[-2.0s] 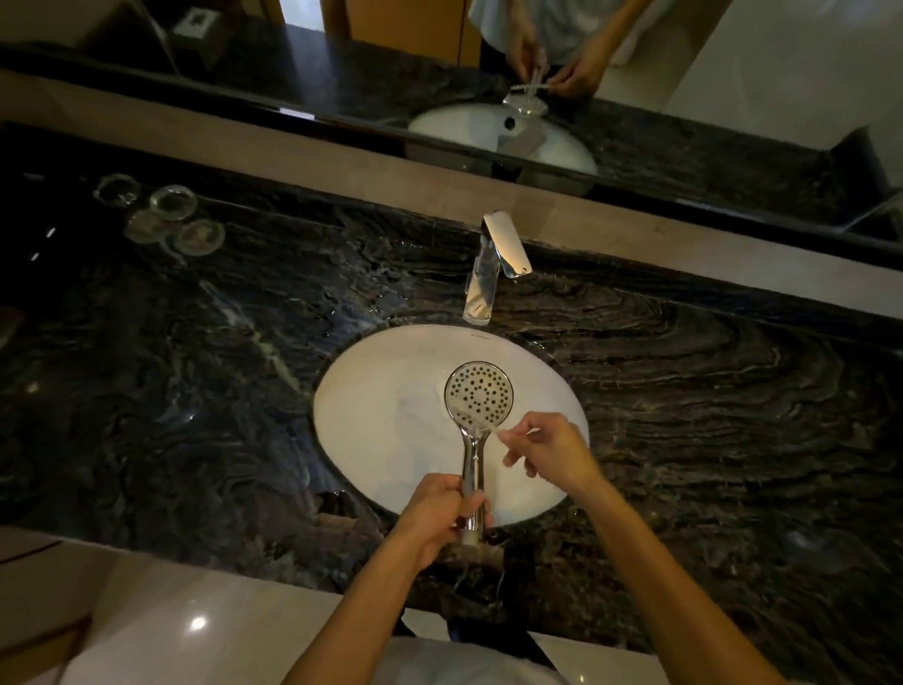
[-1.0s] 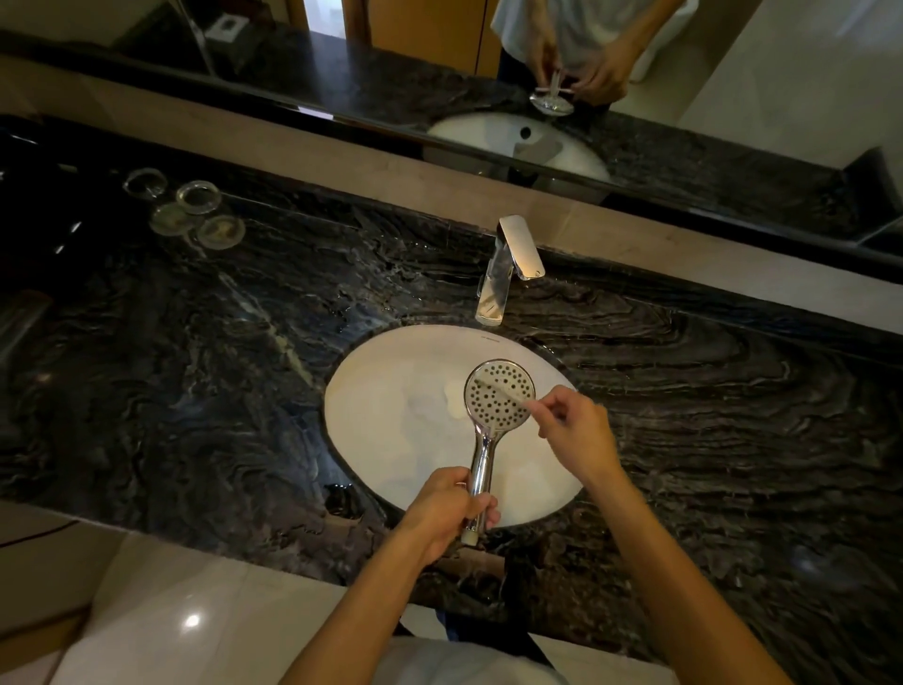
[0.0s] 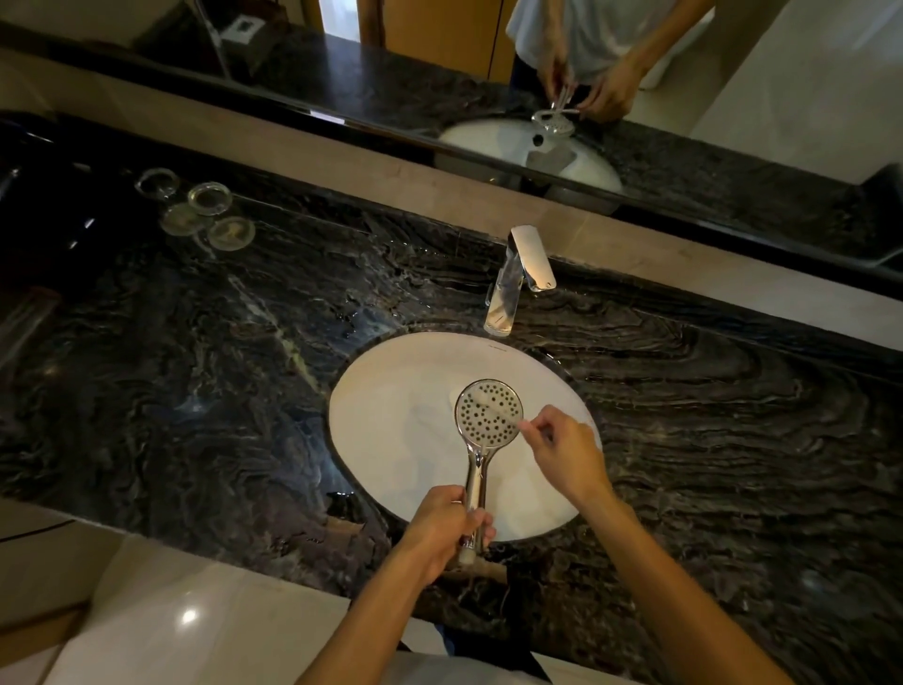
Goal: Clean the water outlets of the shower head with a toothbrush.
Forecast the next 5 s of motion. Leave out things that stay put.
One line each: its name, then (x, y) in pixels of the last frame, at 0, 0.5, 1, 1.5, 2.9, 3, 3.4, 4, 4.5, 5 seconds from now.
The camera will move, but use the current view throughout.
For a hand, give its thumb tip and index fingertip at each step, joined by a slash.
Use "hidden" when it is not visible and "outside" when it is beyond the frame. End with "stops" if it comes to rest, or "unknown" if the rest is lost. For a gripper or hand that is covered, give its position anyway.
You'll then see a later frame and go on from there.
chrome handheld shower head: (484, 442) (481, 439) (484, 447) (481, 445) (468, 448) (463, 449) (462, 449) (458, 444) stops
white toothbrush: (518, 422) (504, 421) (522, 410) (533, 408) (519, 416) (498, 444) (496, 456) (506, 453) (504, 452) (501, 461)
left hand: (477, 520)/(483, 512) (474, 516)/(481, 509) (472, 521)/(480, 516) (470, 522)/(478, 516) (460, 525)/(471, 522) (458, 523)/(468, 521) (455, 525)/(467, 522) (454, 522)/(464, 516) (455, 520)/(464, 515) (459, 519)/(471, 512)
right hand: (517, 420)/(531, 437) (508, 419)/(521, 433) (523, 407)/(535, 425) (535, 408)/(547, 426) (524, 415)/(538, 433) (501, 441)/(520, 458) (499, 450)/(517, 465) (508, 450)/(523, 470) (508, 451)/(522, 474) (505, 463)/(514, 487)

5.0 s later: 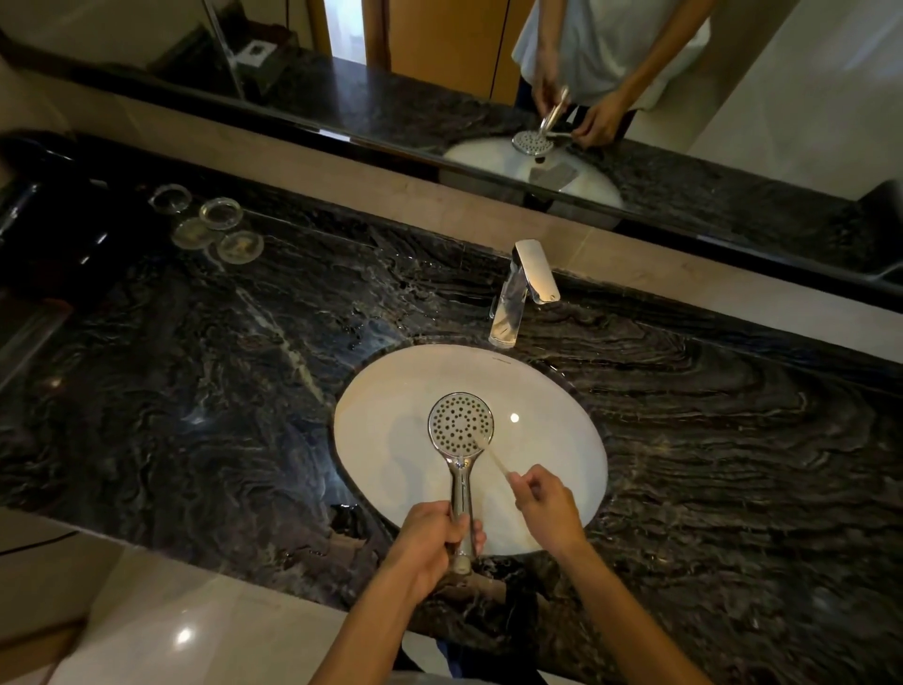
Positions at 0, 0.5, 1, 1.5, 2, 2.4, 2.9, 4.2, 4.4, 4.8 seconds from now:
chrome handheld shower head: (460, 455) (462, 455) (459, 451) (466, 456) (467, 460) (465, 463) (467, 469) (466, 474) (469, 473) (457, 453)
white toothbrush: (506, 473) (512, 451) (499, 432) (490, 432) (482, 450) (488, 452) (498, 453) (507, 465) (520, 426) (516, 416)
left hand: (464, 531)/(477, 524) (462, 534)/(474, 528) (462, 528)/(474, 523) (463, 528)/(474, 527) (459, 537)/(470, 531) (460, 536)/(469, 534) (457, 546)/(469, 545) (453, 559)/(468, 562) (455, 559)/(469, 559) (444, 540)/(461, 536)
right hand: (510, 475)/(519, 499) (512, 449)/(524, 474) (498, 428)/(513, 448) (492, 427)/(509, 442) (489, 442)/(506, 453) (494, 442)/(509, 456) (502, 444)/(520, 457) (511, 456)/(529, 470) (525, 420)/(539, 440) (522, 416)/(534, 439)

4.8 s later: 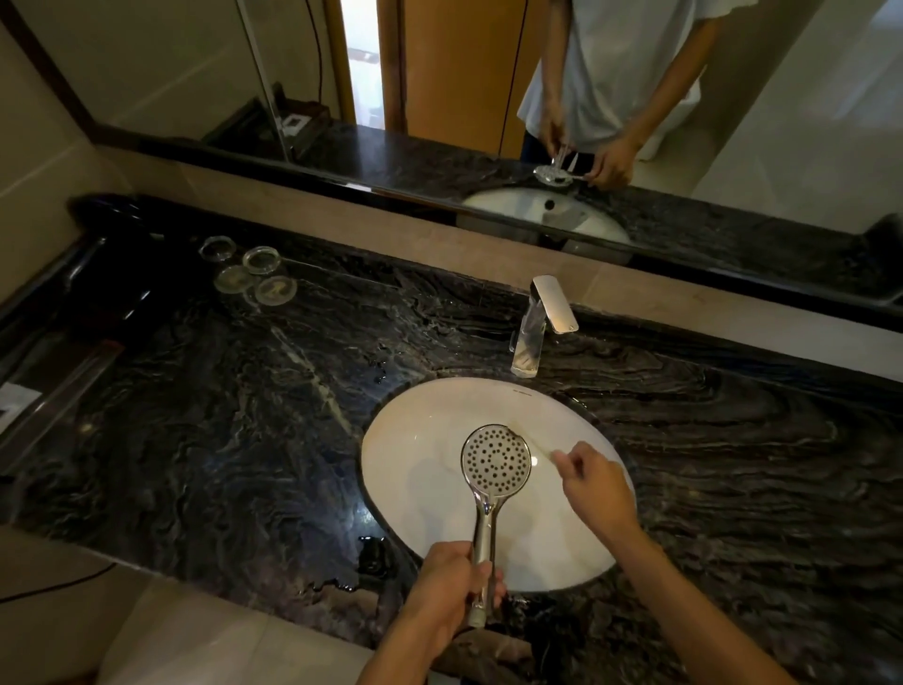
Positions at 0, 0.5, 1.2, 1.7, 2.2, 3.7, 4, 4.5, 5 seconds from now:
white toothbrush: (549, 456) (555, 476) (533, 513) (548, 493) (549, 489) (542, 458) (528, 472) (532, 458) (544, 451)
left hand: (481, 585)/(499, 581) (494, 588)/(507, 583) (488, 574)/(502, 569) (490, 568)/(502, 565) (486, 568)/(500, 564) (483, 576)/(494, 575) (483, 571)/(496, 570) (492, 574)/(507, 576) (491, 580)/(507, 583)
right hand: (554, 456)/(568, 479) (557, 474)/(574, 496) (535, 510)/(553, 529) (551, 494)/(568, 516) (552, 487)/(568, 510) (547, 449)/(558, 470) (531, 462)/(544, 483) (537, 446)/(553, 463) (550, 442)/(564, 461)

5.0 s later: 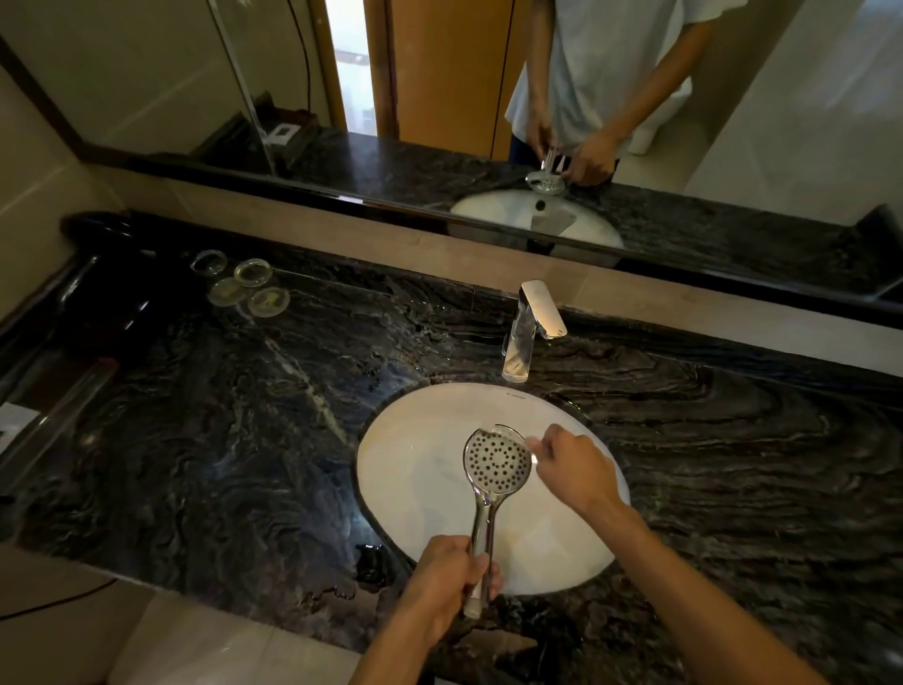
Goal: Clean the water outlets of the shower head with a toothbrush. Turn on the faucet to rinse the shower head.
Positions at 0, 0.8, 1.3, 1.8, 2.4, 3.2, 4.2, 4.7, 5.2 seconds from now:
chrome handheld shower head: (491, 491) (512, 496) (543, 502) (547, 502) (503, 480) (499, 445) (505, 439) (500, 439) (498, 445)
white toothbrush: (526, 443) (596, 525) (704, 594) (696, 588) stops
left hand: (478, 570)/(493, 572) (503, 582)/(518, 581) (532, 580)/(545, 583) (532, 579)/(546, 579) (498, 559)/(511, 553) (501, 511)/(508, 508) (506, 498)/(512, 496) (501, 496)/(508, 492) (497, 502)/(506, 496)
right hand: (533, 434)/(547, 451) (590, 535)/(590, 523) (703, 601)/(710, 588) (693, 592)/(698, 603) (608, 396)/(596, 409) (555, 331)/(537, 341) (559, 318)/(540, 335) (509, 442)/(511, 451) (490, 468)/(488, 464)

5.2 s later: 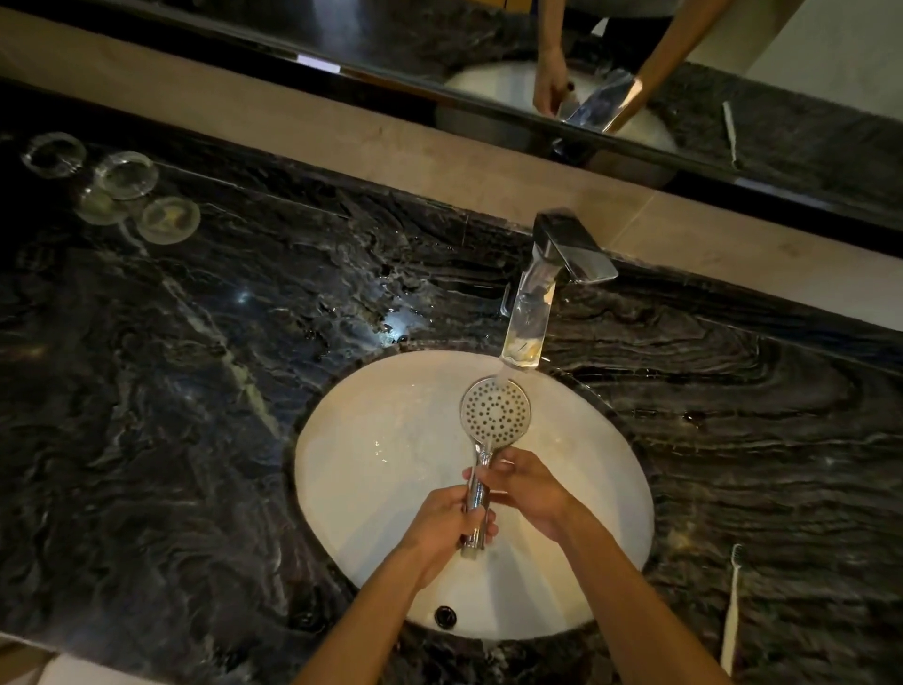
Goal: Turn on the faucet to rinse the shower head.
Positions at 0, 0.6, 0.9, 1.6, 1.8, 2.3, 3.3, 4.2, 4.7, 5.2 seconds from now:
chrome handheld shower head: (488, 439) (488, 430) (489, 428) (490, 417) (493, 416) (490, 416) (488, 429) (491, 426) (492, 415) (490, 415)
left hand: (482, 517)/(494, 509) (490, 503)/(498, 493) (489, 497)/(497, 491) (492, 479)/(499, 482) (495, 476)/(501, 483) (502, 488)/(510, 487) (493, 505)/(498, 501) (493, 501)/(496, 488) (488, 484)/(493, 472) (486, 486)/(493, 476)
right hand: (475, 471)/(473, 461) (480, 464)/(477, 444) (482, 462)/(479, 441) (480, 444)/(479, 428) (485, 447)/(482, 432) (482, 444)/(485, 416) (477, 460)/(488, 417) (482, 457)/(485, 422) (492, 443)/(496, 412) (558, 374)/(556, 362)

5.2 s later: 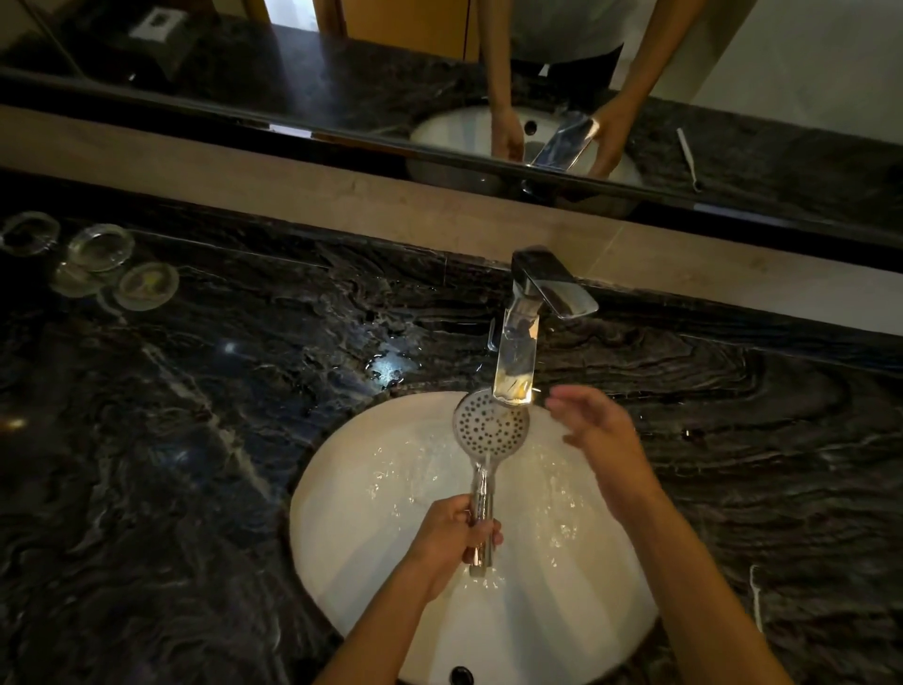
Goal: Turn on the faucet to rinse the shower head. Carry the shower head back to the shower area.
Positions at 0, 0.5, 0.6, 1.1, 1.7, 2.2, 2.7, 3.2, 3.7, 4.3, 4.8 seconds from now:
chrome handheld shower head: (487, 453) (481, 459) (480, 461) (483, 469) (508, 505) (559, 503) (640, 476) (862, 451) outside hidden hidden
left hand: (491, 529)/(496, 518) (482, 537)/(485, 528) (479, 542)/(483, 531) (485, 553)/(491, 544) (501, 600)/(516, 589) (539, 599)/(542, 588) (591, 586)/(606, 569) (717, 593)/(733, 575) outside unknown
right hand: (551, 408)/(547, 396) (583, 296)/(552, 322) (581, 299)/(559, 318) (576, 377)/(558, 388) (493, 548)/(486, 534) (540, 541)/(530, 523) (614, 538)/(602, 494) (812, 553)/(813, 492) outside unknown

